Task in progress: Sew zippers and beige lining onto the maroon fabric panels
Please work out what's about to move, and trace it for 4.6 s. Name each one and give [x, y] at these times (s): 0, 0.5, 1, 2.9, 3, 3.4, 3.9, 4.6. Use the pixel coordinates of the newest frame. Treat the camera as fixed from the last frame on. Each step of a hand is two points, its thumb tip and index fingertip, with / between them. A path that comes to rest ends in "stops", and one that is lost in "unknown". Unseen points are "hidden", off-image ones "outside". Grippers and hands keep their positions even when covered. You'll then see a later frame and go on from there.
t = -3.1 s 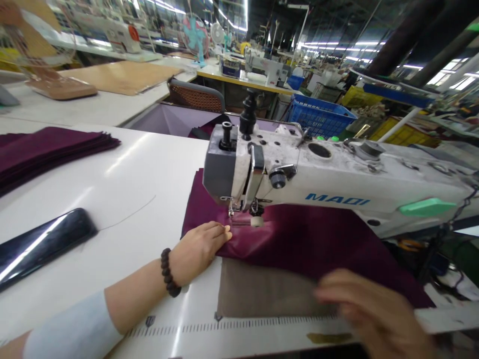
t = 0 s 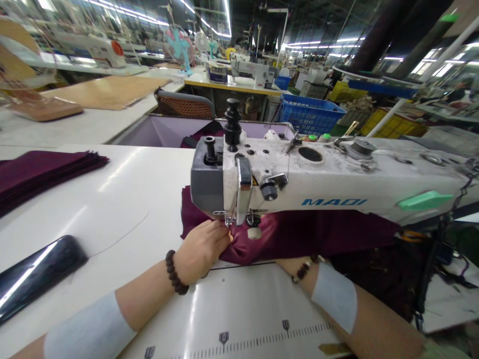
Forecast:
maroon fabric panel with zipper and lining: [284, 235] [284, 225] [277, 231] [275, 240] [275, 242] [277, 234] stops
left hand: [231, 237]/[233, 242] [232, 231]/[227, 236] [231, 259]/[226, 247] [234, 266]/[230, 233] [234, 267]/[230, 234] [234, 265]/[230, 230] [235, 265]/[232, 229] [235, 266]/[232, 226]

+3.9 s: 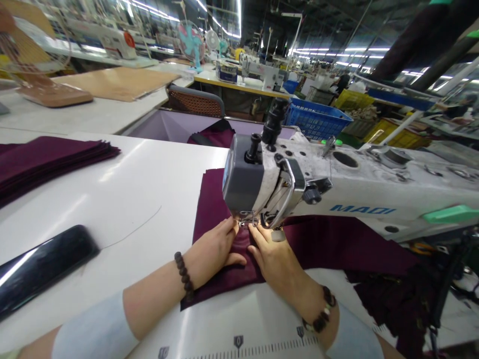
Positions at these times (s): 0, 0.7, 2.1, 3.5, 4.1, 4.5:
maroon fabric panel with zipper and lining: [293, 239] [293, 239] [275, 317] [249, 294] [261, 324] [267, 336]
left hand: [247, 267]/[244, 229] [247, 268]/[244, 226] [230, 240]/[234, 240] [239, 273]/[246, 251] unknown
right hand: [253, 244]/[247, 225] [256, 246]/[246, 227] [266, 292]/[254, 288] [256, 256]/[245, 239] [258, 270]/[247, 284] [262, 279]/[251, 289]

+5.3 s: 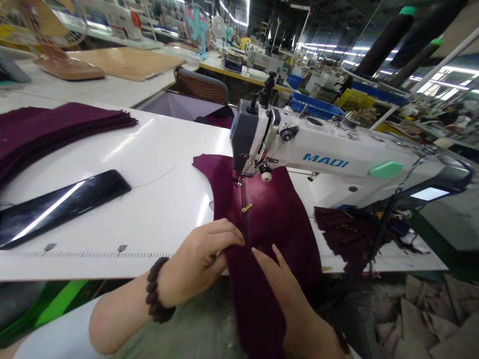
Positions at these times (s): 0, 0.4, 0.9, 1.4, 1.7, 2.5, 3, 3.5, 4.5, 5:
maroon fabric panel with zipper and lining: [256, 239] [260, 216] [264, 225] [252, 239] [254, 241] [250, 237] [248, 239] [245, 235] [241, 224] [242, 221]
left hand: [236, 242]/[248, 255] [237, 262]/[240, 261] [243, 263]/[236, 283] [225, 254]/[219, 261] [233, 228]/[237, 215] [241, 264]/[242, 228] [238, 265]/[243, 232] [233, 264]/[242, 230] [238, 227]/[240, 201] [231, 247]/[238, 214]
right hand: [255, 302]/[244, 258] [277, 272]/[271, 256] [287, 303]/[277, 284] [269, 301]/[245, 278] [261, 328]/[239, 295] [265, 272]/[251, 274] [253, 223]/[241, 211] [251, 224]/[242, 210] [243, 196]/[241, 183] [248, 221]/[241, 203]

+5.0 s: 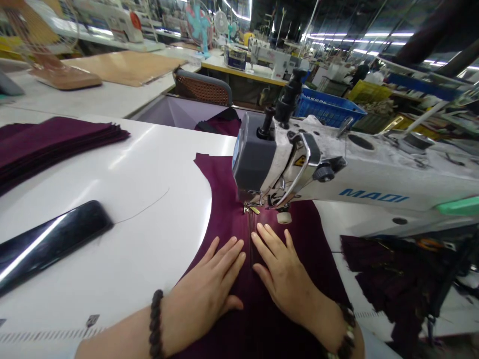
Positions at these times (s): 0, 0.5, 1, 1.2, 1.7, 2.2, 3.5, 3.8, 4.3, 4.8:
maroon fabric panel with zipper and lining: [252, 264] [252, 253] [252, 240] [252, 237] [252, 233] [251, 226] [253, 217] [267, 229] [262, 250] [256, 251]
left hand: [239, 303]/[246, 257] [241, 287]/[250, 250] [240, 261]/[248, 232] [239, 259]/[247, 231] [242, 267]/[249, 235] [241, 253]/[250, 229] [240, 235]/[248, 219] [230, 226]/[235, 219] [251, 252]/[246, 218] [252, 253]/[247, 214]
right hand: [261, 265]/[250, 238] [260, 250]/[251, 226] [257, 229]/[250, 211] [258, 227]/[249, 213] [260, 227]/[248, 222] [259, 220]/[249, 218] unknown

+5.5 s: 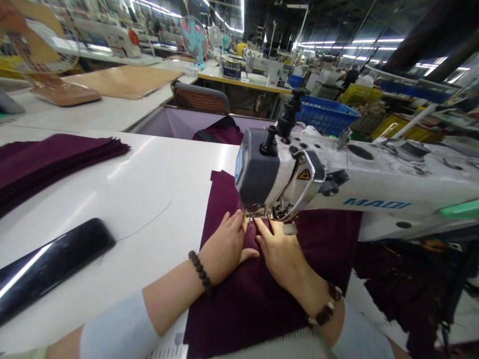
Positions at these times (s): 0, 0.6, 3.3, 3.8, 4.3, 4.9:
beige lining piece: hidden hidden hidden hidden [346, 333] [283, 270]
right hand: [260, 236]/[255, 219] [259, 232]/[255, 220] outside unknown

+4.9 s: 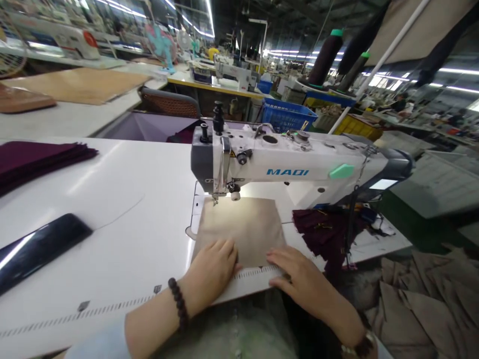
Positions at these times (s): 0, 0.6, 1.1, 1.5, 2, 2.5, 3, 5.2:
beige lining piece: [239, 234] [240, 243] [241, 239] [239, 245] [251, 254] [243, 252] [240, 240] [243, 236]
left hand: [240, 267]/[235, 257] [234, 296]/[240, 273] [211, 271]/[216, 277] [194, 256]/[191, 263] [214, 222]/[227, 213] [212, 229]/[220, 221] [206, 217]/[214, 211] [209, 273]/[223, 260]
right hand: [270, 282]/[264, 259] [267, 282]/[256, 276] [262, 270]/[264, 284] [261, 263]/[266, 270] [229, 256]/[218, 234] [223, 258]/[214, 235] [220, 233]/[212, 213] [235, 261]/[222, 260]

